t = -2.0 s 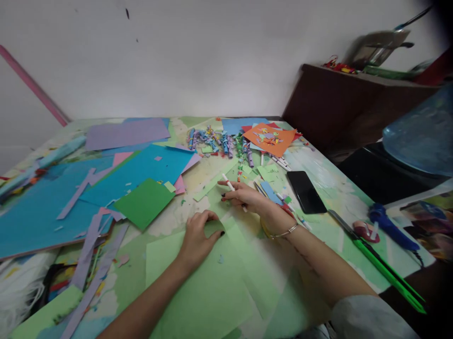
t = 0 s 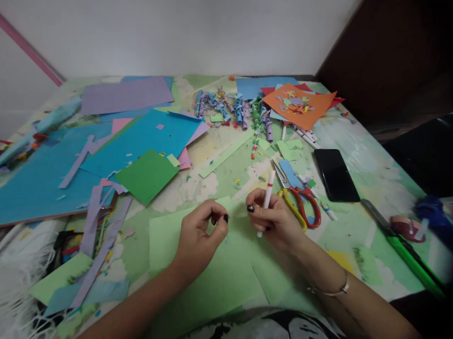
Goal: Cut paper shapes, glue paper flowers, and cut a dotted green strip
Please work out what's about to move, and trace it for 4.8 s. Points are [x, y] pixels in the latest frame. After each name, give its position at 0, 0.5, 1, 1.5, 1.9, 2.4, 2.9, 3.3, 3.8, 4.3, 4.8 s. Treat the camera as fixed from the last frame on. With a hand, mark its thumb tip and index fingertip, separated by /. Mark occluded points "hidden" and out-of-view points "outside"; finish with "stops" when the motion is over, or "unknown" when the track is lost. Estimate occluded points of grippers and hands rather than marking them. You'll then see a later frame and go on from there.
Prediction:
white marker with yellow tip: [267, 202] [252, 203] [256, 204] [259, 198] [255, 200] stops
left hand: [223, 216]/[226, 222] [230, 228]/[230, 220] [230, 240]/[230, 248] [213, 208]/[213, 206] [226, 223]/[217, 198] [219, 201]/[217, 202] [223, 201]/[219, 200] [223, 203]/[221, 200] [223, 203]/[221, 200] [229, 210]/[222, 202] [230, 210]/[219, 203]
right hand: [250, 208]/[253, 205] [242, 224]/[239, 201] [247, 217]/[249, 204] [250, 206]/[251, 194] [247, 209]/[246, 194] [242, 210]/[242, 197] [243, 210]/[243, 201] [243, 210]/[245, 206] stops

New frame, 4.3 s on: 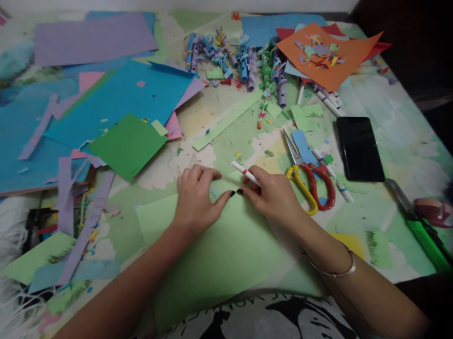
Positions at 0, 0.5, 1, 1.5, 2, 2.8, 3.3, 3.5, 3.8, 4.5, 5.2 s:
white marker with yellow tip: [256, 180] [258, 182] [258, 181] [259, 182] [259, 181] [259, 181] [257, 179] [258, 180] [283, 250] [295, 253] [271, 210]
large light green paper sheet: [205, 247] [208, 246] [208, 248] [208, 248] [208, 248] [208, 248] [208, 248] [207, 247] [205, 244] [206, 250] [208, 235]
right hand: [245, 190]/[246, 184] [245, 190]/[246, 185] [244, 190]/[246, 184] [244, 190]/[245, 184] [244, 189]/[246, 183] [245, 190]/[246, 183] [245, 190]/[246, 184] [246, 192]/[245, 185] [277, 242]/[252, 239] [293, 261]/[273, 240] [342, 149]/[368, 139]

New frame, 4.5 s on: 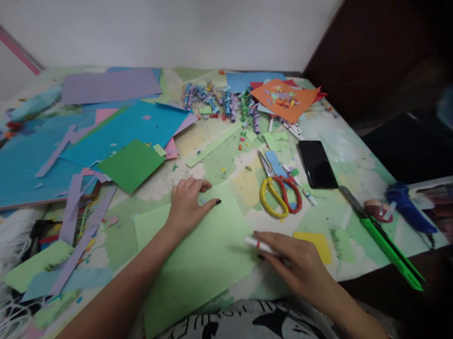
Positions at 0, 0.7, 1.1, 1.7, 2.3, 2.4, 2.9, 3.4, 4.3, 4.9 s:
white marker with yellow tip: [271, 250] [251, 214] stops
large light green paper sheet: [195, 254] [197, 240] stops
right hand: [266, 252]/[250, 235] [304, 164]/[321, 156] [305, 163]/[331, 154] [319, 177]/[332, 159] [339, 168]/[336, 165] [339, 172]/[335, 169] [336, 176]/[332, 174] [335, 176]/[332, 172] [341, 172]/[338, 168] [339, 173]/[336, 169]

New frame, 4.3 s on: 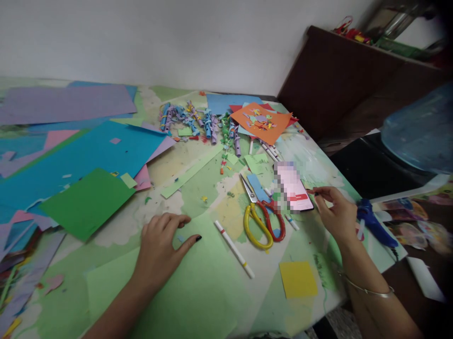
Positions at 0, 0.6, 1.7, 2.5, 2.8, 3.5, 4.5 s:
large light green paper sheet: [171, 290] [171, 290] [171, 290] [176, 298] [177, 295] [171, 288] [173, 286]
black smartphone: [293, 186] [293, 186] [290, 174] stops
right hand: [317, 196]/[313, 192] [315, 196]/[312, 191] [291, 195]/[308, 168] [235, 245]/[236, 249] [235, 248]/[235, 249] [233, 337]/[221, 316] [232, 333]/[224, 314]

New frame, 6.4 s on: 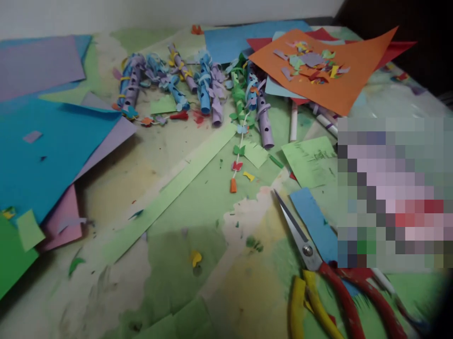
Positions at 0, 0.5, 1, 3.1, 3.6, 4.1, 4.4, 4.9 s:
large light green paper sheet: [173, 325] [173, 325] [173, 325] [173, 325] [190, 334] [188, 329] stops
small white marker cap: hidden hidden outside hidden [158, 218] [163, 218] stops

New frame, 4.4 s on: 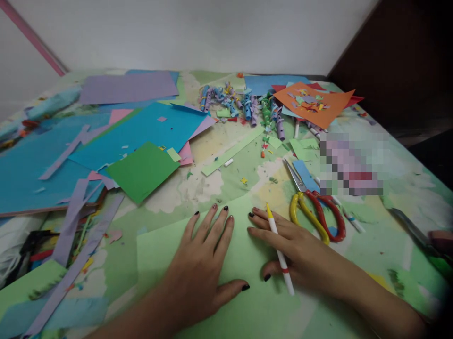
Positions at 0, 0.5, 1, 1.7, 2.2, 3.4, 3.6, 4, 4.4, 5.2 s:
white marker with yellow tip: [280, 251] [279, 251] [282, 255] [281, 254] [314, 224] [275, 204] [274, 203] [273, 203] [276, 198] [278, 198]
large light green paper sheet: [210, 271] [210, 271] [201, 276] [196, 276] [203, 275] [209, 274] [209, 275] [208, 274] [211, 274] [213, 276]
left hand: [243, 280]/[235, 221] [243, 276]/[236, 219] [244, 274]/[235, 219] [243, 274]/[235, 219] [243, 273]/[240, 220] [238, 272]/[236, 221] [238, 272]/[237, 221] [243, 276]/[236, 222] [243, 287]/[243, 233] [245, 278]/[244, 227]
right hand: [261, 273]/[247, 232] [261, 274]/[249, 234] [269, 288]/[250, 233] [272, 294]/[251, 235] [299, 219]/[265, 199] [241, 194]/[246, 200] [241, 194]/[246, 200] [243, 195]/[245, 198] [247, 192]/[248, 195] [247, 193]/[250, 194]

